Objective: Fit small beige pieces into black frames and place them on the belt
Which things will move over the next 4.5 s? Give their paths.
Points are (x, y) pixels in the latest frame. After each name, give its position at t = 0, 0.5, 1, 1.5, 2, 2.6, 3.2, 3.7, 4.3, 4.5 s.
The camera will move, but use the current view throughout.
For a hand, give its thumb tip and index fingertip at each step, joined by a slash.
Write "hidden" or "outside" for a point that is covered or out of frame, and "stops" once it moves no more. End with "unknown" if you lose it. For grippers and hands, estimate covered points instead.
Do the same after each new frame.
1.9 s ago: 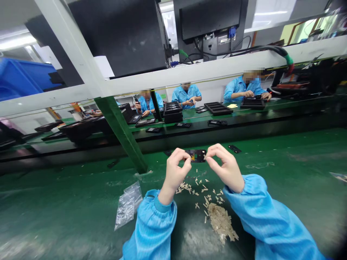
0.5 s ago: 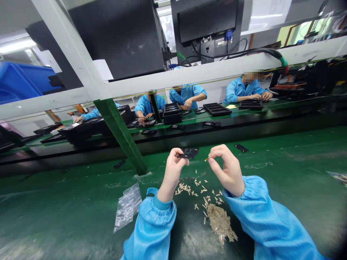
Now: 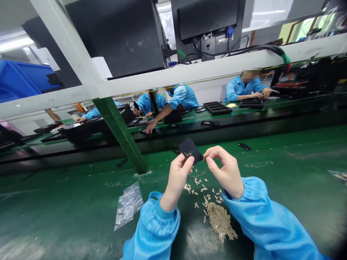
black plastic frame: (190, 151) (194, 156) (192, 156) (193, 156) (193, 157) (193, 159) (193, 159) (193, 162) (194, 164) (194, 167)
small beige adhesive strip: (204, 159) (205, 161) (203, 161) (204, 162) (205, 164) (206, 169) (207, 171) (209, 174) (207, 179) (207, 180)
left hand: (193, 157)/(194, 159) (198, 165)/(197, 173) (196, 163)/(196, 173) (195, 164)/(196, 173) (195, 165)/(195, 172) (196, 166)/(198, 168) (195, 167)/(198, 168) (192, 168)/(197, 166) (193, 167)/(197, 172) (194, 168)/(196, 174)
right hand: (208, 157)/(210, 162) (209, 160)/(210, 166) (207, 161)/(208, 167) (205, 160)/(208, 166) (206, 163)/(208, 167) (208, 165)/(211, 171) (208, 167)/(212, 173) (209, 171)/(215, 177) (209, 177)/(215, 183) (208, 179)/(216, 185)

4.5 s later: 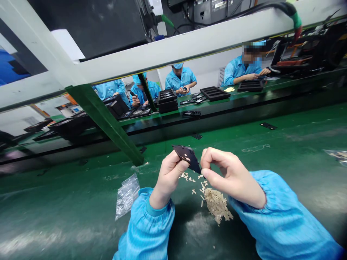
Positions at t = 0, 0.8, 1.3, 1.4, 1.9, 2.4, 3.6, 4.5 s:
black plastic frame: hidden (189, 154) (186, 153) (186, 153) (187, 157) hidden hidden (202, 145)
left hand: (187, 159)/(191, 164) (195, 157)/(196, 164) (195, 156)/(197, 162) (194, 156)/(197, 161) (197, 160)/(199, 168) (197, 160)/(197, 173) (192, 152)/(192, 155) (179, 155)/(179, 156)
right hand: (203, 170)/(211, 176) (203, 164)/(208, 171) (202, 161)/(206, 168) (201, 161)/(205, 167) (205, 159)/(206, 163) (206, 161)/(204, 162) (198, 151)/(205, 160) (206, 148)/(207, 144)

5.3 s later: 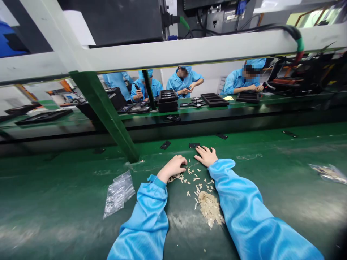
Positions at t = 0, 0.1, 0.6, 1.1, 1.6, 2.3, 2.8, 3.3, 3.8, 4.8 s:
black plastic frame: (194, 146) (200, 145) (213, 145) stops
small beige adhesive strip: hidden hidden hidden (188, 150) (190, 148) (190, 150) (192, 152) (190, 153) (190, 155) (190, 157)
left hand: (185, 170)/(187, 166) (185, 170)/(187, 168) (184, 168)/(186, 170) (186, 150)/(185, 152) (189, 151)/(187, 154) (188, 152)/(188, 155) (188, 155)/(189, 158) (186, 156)/(186, 159) (187, 157)/(186, 160) (189, 158)/(188, 159)
right hand: (195, 155)/(195, 149) (195, 156)/(194, 149) (196, 155)/(197, 150) (189, 149)/(189, 152) (191, 151)/(192, 153) (193, 151)/(190, 153) (195, 152)/(192, 156) (197, 155)/(193, 160) (192, 156)/(191, 160) (196, 157)/(192, 159)

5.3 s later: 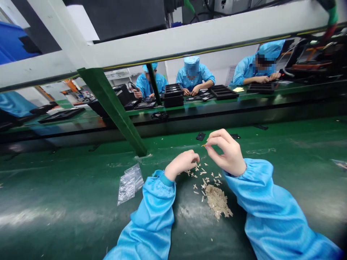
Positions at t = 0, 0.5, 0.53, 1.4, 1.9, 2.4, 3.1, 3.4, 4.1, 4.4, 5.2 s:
small beige adhesive strip: (204, 145) (204, 145) (204, 145) (202, 128) (205, 125) (200, 126) (205, 124) (202, 127) (202, 126) (202, 128) (196, 140)
left hand: (195, 163)/(199, 163) (194, 168)/(196, 170) (194, 168)/(196, 169) (202, 149)/(198, 148) (199, 146)/(198, 149) (198, 148)/(196, 153) (195, 149)/(195, 153) (195, 149)/(195, 153) (193, 149)/(193, 152) (191, 146)/(189, 148) (196, 150)/(196, 154)
right hand: (208, 144)/(207, 148) (208, 144)/(208, 149) (208, 144)/(208, 148) (203, 146)/(204, 130) (203, 145)/(208, 127) (204, 147)/(203, 128) (208, 146)/(208, 125) (208, 146)/(205, 127) (205, 147)/(205, 126) (207, 146)/(204, 129) (206, 150)/(198, 140)

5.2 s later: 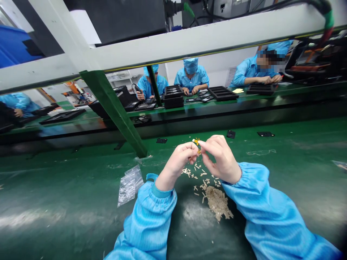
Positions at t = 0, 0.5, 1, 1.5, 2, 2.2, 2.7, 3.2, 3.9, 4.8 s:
black plastic frame: (162, 141) (165, 141) (169, 141) (169, 140) (181, 133) (198, 130) (202, 143) stops
small beige adhesive strip: (196, 142) (202, 131) (198, 134) (196, 133) (200, 131) (219, 124) (221, 128) (216, 127) (212, 129) (216, 131)
small beige adhesive strip: (200, 154) (205, 149) hidden hidden hidden hidden (214, 149) stops
left hand: (197, 152)/(196, 155) (169, 147)/(170, 145) (168, 143)/(168, 139) (168, 143)/(167, 143) (181, 134)/(180, 135) (195, 137)/(192, 143) (202, 154)/(197, 162) (202, 153)/(200, 162) (201, 152)/(198, 162) (200, 153)/(194, 161)
right hand: (206, 151)/(198, 141) (209, 148)/(204, 132) (210, 149)/(200, 136) (209, 150)/(200, 136) (210, 150)/(205, 134) (215, 147)/(222, 125) (217, 148)/(226, 130) (214, 150)/(222, 130) (211, 148)/(216, 130) (213, 150)/(220, 133)

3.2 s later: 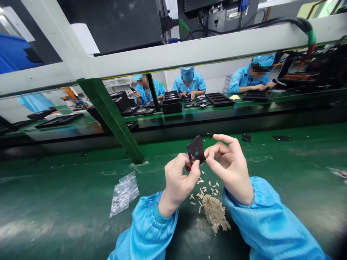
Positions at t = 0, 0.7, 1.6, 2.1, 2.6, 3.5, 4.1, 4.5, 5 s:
small beige adhesive strip: (210, 135) (206, 136) (210, 139) (211, 139) (211, 139) (208, 142) (206, 139) (221, 140) (223, 144)
small beige adhesive strip: (205, 159) (205, 159) (207, 160) (207, 160) (207, 163) (206, 167) (207, 173) stops
left hand: (196, 161)/(193, 170) (195, 160)/(192, 170) (194, 160)/(188, 169) (194, 160)/(188, 169) (191, 158)/(191, 163) (192, 158)/(194, 161) (196, 157)/(196, 161) (198, 157)/(197, 163) (199, 158)/(200, 167)
right hand: (208, 158)/(215, 138) (205, 156)/(210, 138) (207, 158)/(213, 141) (208, 159)/(216, 141) (208, 160)/(215, 142) (206, 164)/(210, 144) (207, 166)/(212, 142) (212, 165)/(227, 144) (211, 166)/(228, 146)

